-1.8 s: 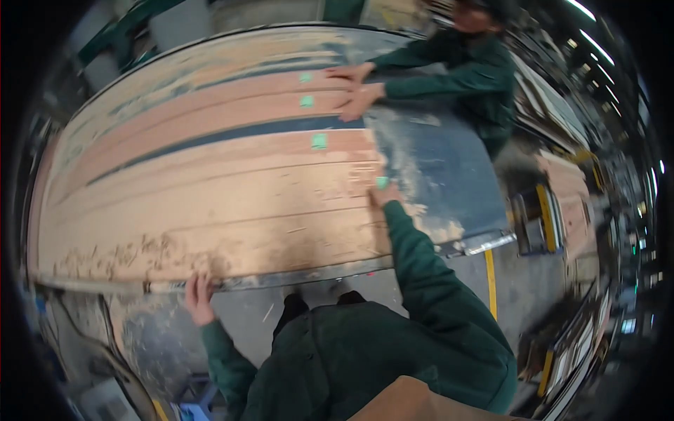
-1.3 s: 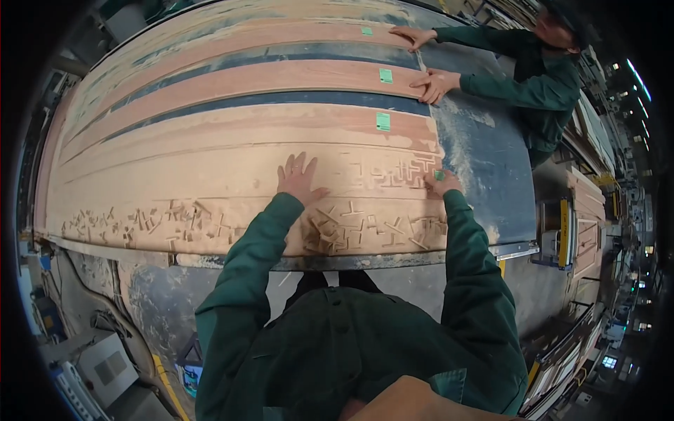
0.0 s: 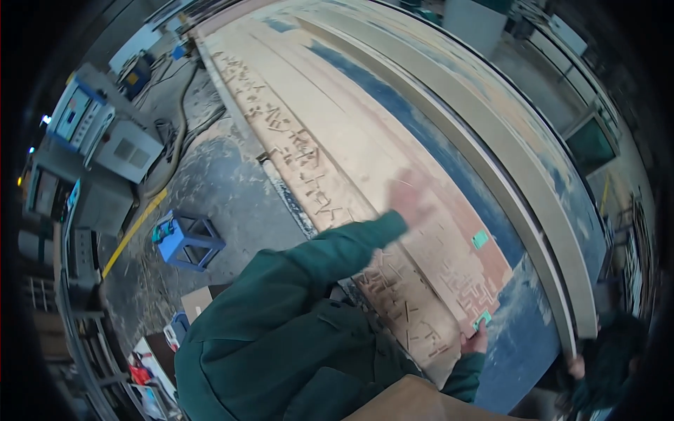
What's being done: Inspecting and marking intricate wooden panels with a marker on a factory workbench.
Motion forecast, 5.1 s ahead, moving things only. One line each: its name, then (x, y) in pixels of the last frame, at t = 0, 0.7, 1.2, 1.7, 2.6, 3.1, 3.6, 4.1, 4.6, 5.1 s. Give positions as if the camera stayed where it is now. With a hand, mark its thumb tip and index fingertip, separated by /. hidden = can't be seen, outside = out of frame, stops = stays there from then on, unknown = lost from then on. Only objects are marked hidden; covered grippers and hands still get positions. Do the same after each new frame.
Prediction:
long wooden panel with carved lattice pattern: (377, 200) (331, 139) (362, 192) (364, 211) (366, 227) (379, 250) (381, 252) (378, 250) (379, 246) (383, 232)
left hand: (430, 209)/(424, 183) (340, 126)/(341, 130) (330, 125)/(334, 131) (302, 135)/(309, 137) (299, 191)/(305, 194) (384, 277)/(390, 277) (382, 278)/(390, 279) (383, 280)/(389, 284) (379, 262)/(390, 273) unknown
right hand: (486, 317)/(476, 315) (484, 348)/(476, 349) (478, 324)/(466, 326) (446, 346)/(442, 348) (463, 350)/(461, 348) (451, 351)/(456, 349) (453, 350)/(461, 350) (450, 352)/(455, 352) (456, 350)/(469, 348) (444, 368)/(446, 367)

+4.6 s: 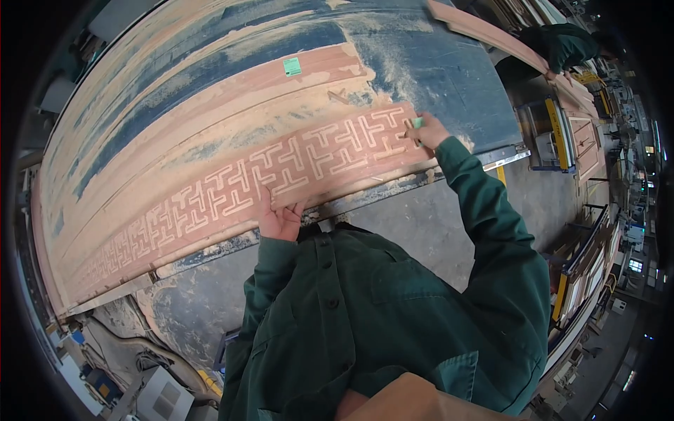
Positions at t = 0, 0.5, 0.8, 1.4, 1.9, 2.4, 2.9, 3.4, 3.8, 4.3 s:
small wooden offcut: hidden hidden (405, 155) (409, 106) (387, 99) (386, 107) (383, 102) (358, 126) (365, 112) (353, 131)
right hand: (409, 131)/(415, 116) (426, 151)/(426, 148) (406, 158)/(408, 158) (417, 103)/(415, 101) (401, 112)/(389, 105) (396, 112)/(388, 108) (387, 99)/(386, 97) (370, 117)/(370, 113) (373, 113)/(373, 110) (367, 122)/(369, 117)

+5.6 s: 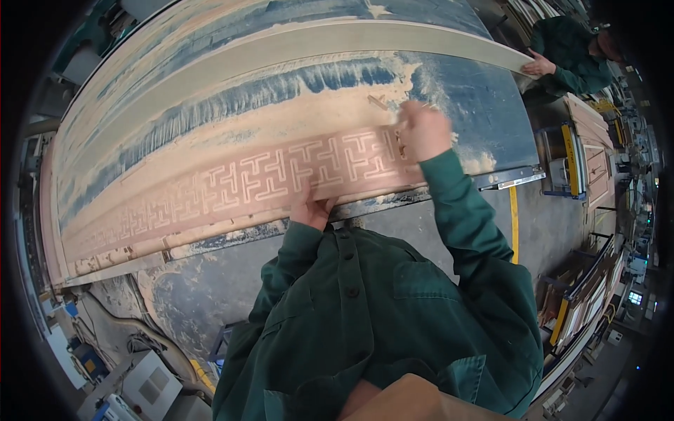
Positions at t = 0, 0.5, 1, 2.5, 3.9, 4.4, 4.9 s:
long wooden panel with carved lattice pattern: (279, 172) (281, 172) (280, 172) (275, 163) (274, 169) (257, 176) (192, 198)
small wooden offcut: (398, 121) (384, 142) (399, 134) (396, 134) (380, 134) hidden hidden
left hand: (305, 182)/(317, 174) (305, 179)/(318, 174) (302, 179)/(315, 172) (301, 172)/(314, 166) (305, 173)/(316, 169) (301, 177)/(313, 171) (182, 202)/(192, 184)
right hand: (401, 127)/(401, 121) (403, 137)/(401, 133) (410, 132)/(409, 121) (406, 131)/(402, 118) (397, 128)/(396, 122) (436, 125)/(433, 133) (431, 124)/(431, 130)

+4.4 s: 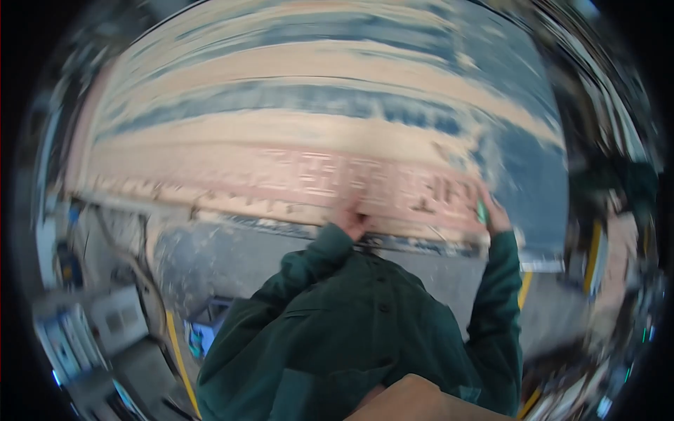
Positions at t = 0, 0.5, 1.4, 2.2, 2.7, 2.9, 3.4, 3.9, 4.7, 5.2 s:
long wooden panel with carved lattice pattern: (316, 177) (249, 171) (244, 163) (272, 155) (282, 160) (281, 154) (281, 137) (288, 157) (292, 165) (296, 165)
left hand: (356, 196)/(369, 194) (237, 170)/(252, 158) (244, 157)/(256, 157) (255, 155)/(267, 150) (243, 178)/(259, 151) (254, 156)/(277, 134) (257, 141)/(278, 128) (281, 165)/(274, 160) (308, 163)/(301, 152) (305, 163)/(301, 152)
right hand: (489, 194)/(483, 200) (485, 192)/(483, 197) (483, 186)/(484, 194) (493, 186)/(494, 188) (502, 187)/(498, 183) (508, 199)/(504, 209) (520, 187)/(502, 191) (493, 208)/(487, 221) stops

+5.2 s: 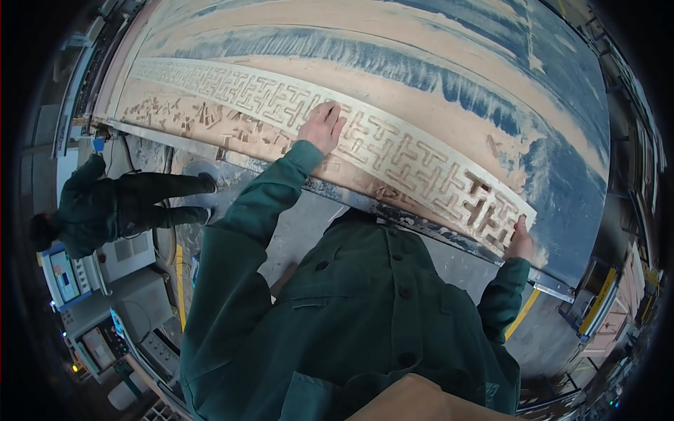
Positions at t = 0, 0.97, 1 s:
long wooden panel with carved lattice pattern: (332, 121) (354, 120) (355, 120)
left hand: (342, 121)/(339, 109) (386, 108)/(383, 90) (386, 109)/(382, 92)
right hand: (523, 216)/(517, 226) (544, 219)/(539, 215) (543, 220)/(538, 216)

